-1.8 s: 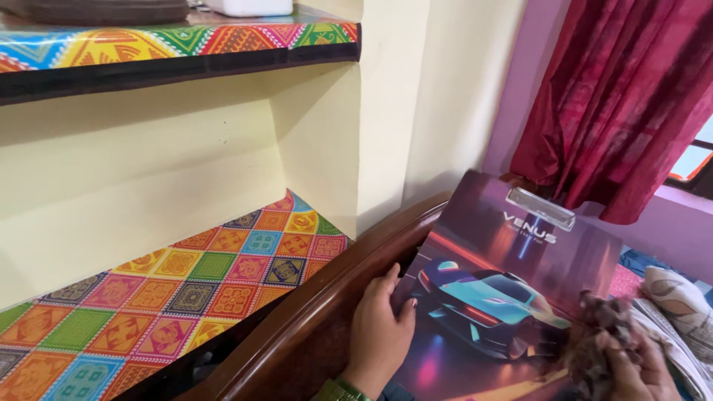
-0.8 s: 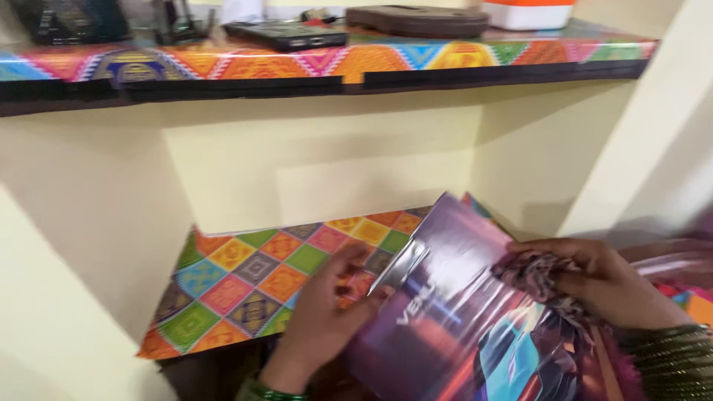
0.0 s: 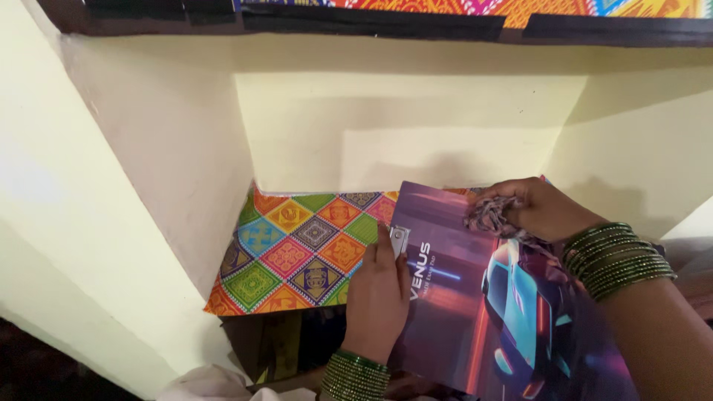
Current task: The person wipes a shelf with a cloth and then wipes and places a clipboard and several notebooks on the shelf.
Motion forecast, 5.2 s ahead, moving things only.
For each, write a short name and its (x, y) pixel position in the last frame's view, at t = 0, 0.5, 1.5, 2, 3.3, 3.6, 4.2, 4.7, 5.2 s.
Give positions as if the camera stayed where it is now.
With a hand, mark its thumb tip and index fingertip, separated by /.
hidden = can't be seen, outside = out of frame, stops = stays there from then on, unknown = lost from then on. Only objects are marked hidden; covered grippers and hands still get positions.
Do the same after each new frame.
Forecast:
purple clipboard with car picture: (515, 306) (502, 299) (515, 300) (510, 287) (528, 299) (515, 294) (511, 290) (510, 300) (517, 301)
crumpled patterned cloth: (496, 216) (474, 215) (400, 284) (402, 245) (459, 205) (444, 209) (653, 225) (421, 290) (656, 320)
left hand: (404, 256)/(378, 224) (364, 247)/(367, 230) (370, 255)/(372, 242) (388, 255)/(368, 238) (405, 264)/(380, 233) (400, 264)/(390, 238) (401, 264)/(396, 244) (399, 271)/(393, 254) (405, 272)/(398, 253)
right hand: (508, 220)/(473, 206) (488, 220)/(460, 200) (390, 344)/(389, 297) (403, 291)/(402, 249) (455, 240)/(451, 201) (450, 245)/(436, 212) (655, 249)/(662, 213) (422, 349)/(425, 300) (650, 375)/(665, 328)

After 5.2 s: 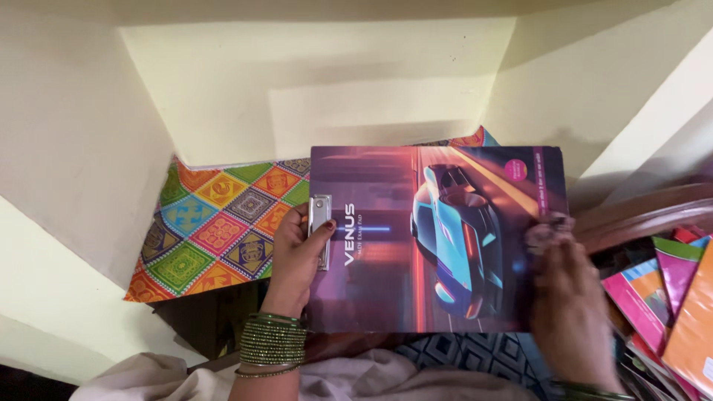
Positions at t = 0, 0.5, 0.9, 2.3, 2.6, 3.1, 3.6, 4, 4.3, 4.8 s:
crumpled patterned cloth: (549, 234) (355, 211) (370, 171) (415, 164) (347, 153) (420, 167) (517, 169) (334, 227) (404, 232) (561, 211)
right hand: (545, 282)/(556, 239) (370, 255)/(375, 202) (363, 214)/(364, 171) (406, 190)/(424, 152) (339, 188)/(341, 152) (431, 195)/(418, 168) (527, 187)/(521, 151) (345, 280)/(331, 231) (424, 270)/(412, 222) (572, 234)/(566, 196)

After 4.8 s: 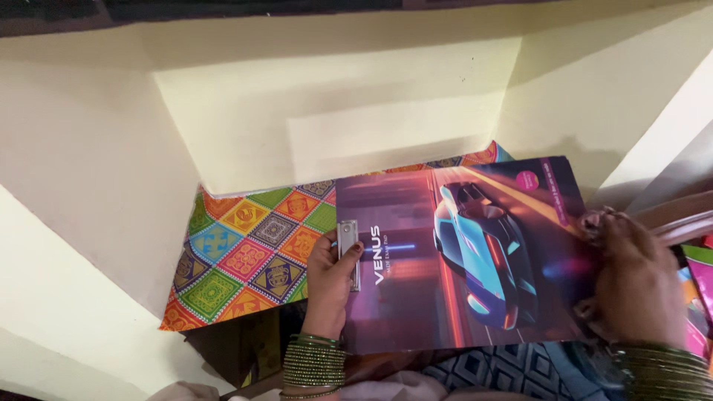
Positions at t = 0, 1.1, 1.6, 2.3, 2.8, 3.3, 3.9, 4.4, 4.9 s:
purple clipboard with car picture: (463, 254) (466, 242) (400, 194) (363, 183) (335, 151) (300, 138) (302, 138) (297, 135) (302, 132)
crumpled patterned cloth: (596, 228) (475, 281) (459, 244) (489, 179) (442, 173) (380, 167) (372, 165) (367, 172) (359, 179)
left hand: (358, 245)/(351, 230) (351, 238)/(345, 222) (294, 225)/(287, 214) (270, 215)/(252, 195) (220, 185)/(176, 160) (232, 195)/(195, 190) (264, 203)/(244, 200) (275, 206)/(256, 200) (270, 193)/(260, 189)
right hand: (610, 251)/(600, 213) (500, 325)/(474, 286) (474, 279)/(452, 241) (469, 145)/(473, 138) (436, 135)/(433, 137) (383, 133)/(384, 136) (376, 133)/(374, 137) (370, 149)/(382, 135) (355, 161)/(364, 148)

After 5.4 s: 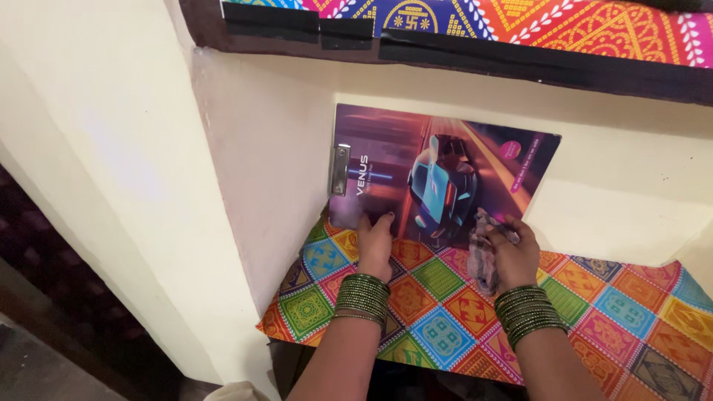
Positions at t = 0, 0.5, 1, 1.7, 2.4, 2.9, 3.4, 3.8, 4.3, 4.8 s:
purple clipboard with car picture: (437, 180) (440, 180) (430, 176) (420, 175) stops
crumpled patterned cloth: (483, 252) (482, 250) (488, 244) (444, 255) (441, 254) outside outside outside outside outside
left hand: (389, 214)/(378, 205) (391, 210)/(371, 198) (416, 216)/(401, 201) (431, 255)/(428, 239) (440, 259)/(444, 242) outside outside outside outside outside
right hand: (489, 230)/(503, 218) (487, 229)/(498, 220) (504, 224)/(510, 216) (457, 218)/(446, 221) (446, 259)/(439, 229) outside outside outside outside outside

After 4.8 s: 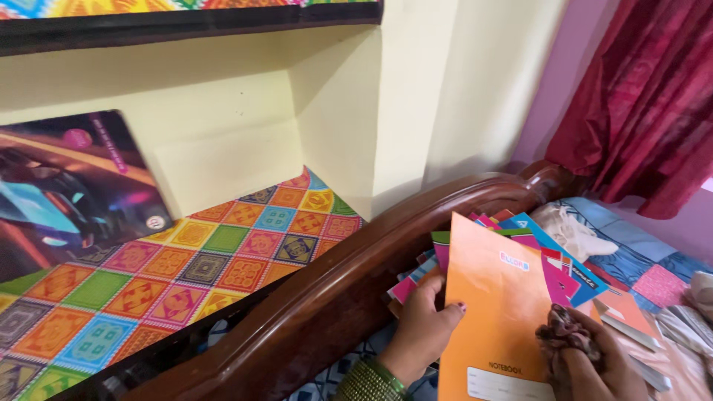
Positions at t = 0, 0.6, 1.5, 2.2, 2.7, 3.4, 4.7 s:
crumpled patterned cloth: (565, 340) (424, 303) (135, 316) (203, 231) (121, 289) (216, 299) (38, 311)
orange notebook: (498, 317) (290, 298) (191, 303) (193, 313) (194, 308) (177, 311) (87, 293)
left hand: (464, 304)/(467, 286) (228, 311)/(229, 276) (96, 314)/(133, 298) (102, 316)/(147, 293) (93, 317)/(130, 289) (81, 317)/(121, 289) outside/(22, 299)
right hand: (568, 344)/(564, 314) (432, 316)/(421, 271) (133, 375)/(115, 330) (214, 248)/(193, 218) (121, 338)/(109, 291) (224, 339)/(206, 311) (73, 345)/(20, 325)

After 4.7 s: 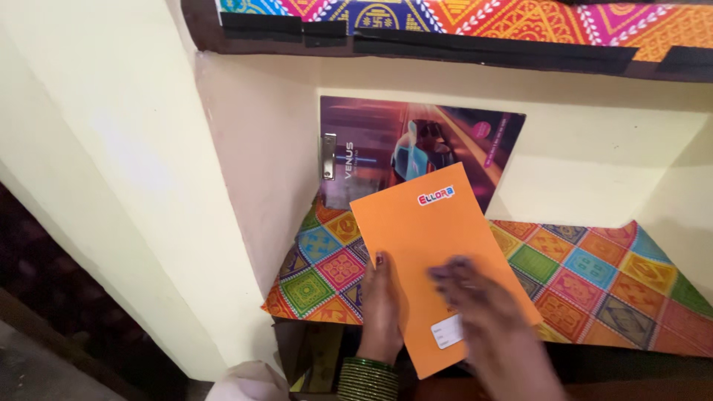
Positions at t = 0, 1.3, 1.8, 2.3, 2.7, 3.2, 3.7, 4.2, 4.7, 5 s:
crumpled patterned cloth: (451, 278) (490, 251) (515, 232) (483, 305) (478, 273) (418, 228) (526, 258) (516, 256) (407, 266) (472, 256)
orange notebook: (440, 265) (413, 252) (433, 212) (451, 277) (442, 269) (462, 278) (441, 294) (428, 268) (433, 264) (414, 270)
left hand: (381, 256)/(396, 244) (349, 254)/(366, 238) (361, 251)/(370, 236) (376, 260)/(401, 250) (384, 264)/(408, 251) (388, 269)/(415, 254) (372, 270)/(410, 256) (369, 259)/(398, 244) (369, 260)/(402, 249) (358, 259)/(392, 240)
right hand: (463, 322)/(445, 286) (465, 223)/(458, 220) (508, 227)/(496, 207) (504, 337)/(483, 313) (463, 288)/(470, 247) (418, 257)/(410, 223) (539, 229)/(529, 211) (530, 239)/(521, 223) (418, 295)/(402, 268) (491, 272)/(470, 241)

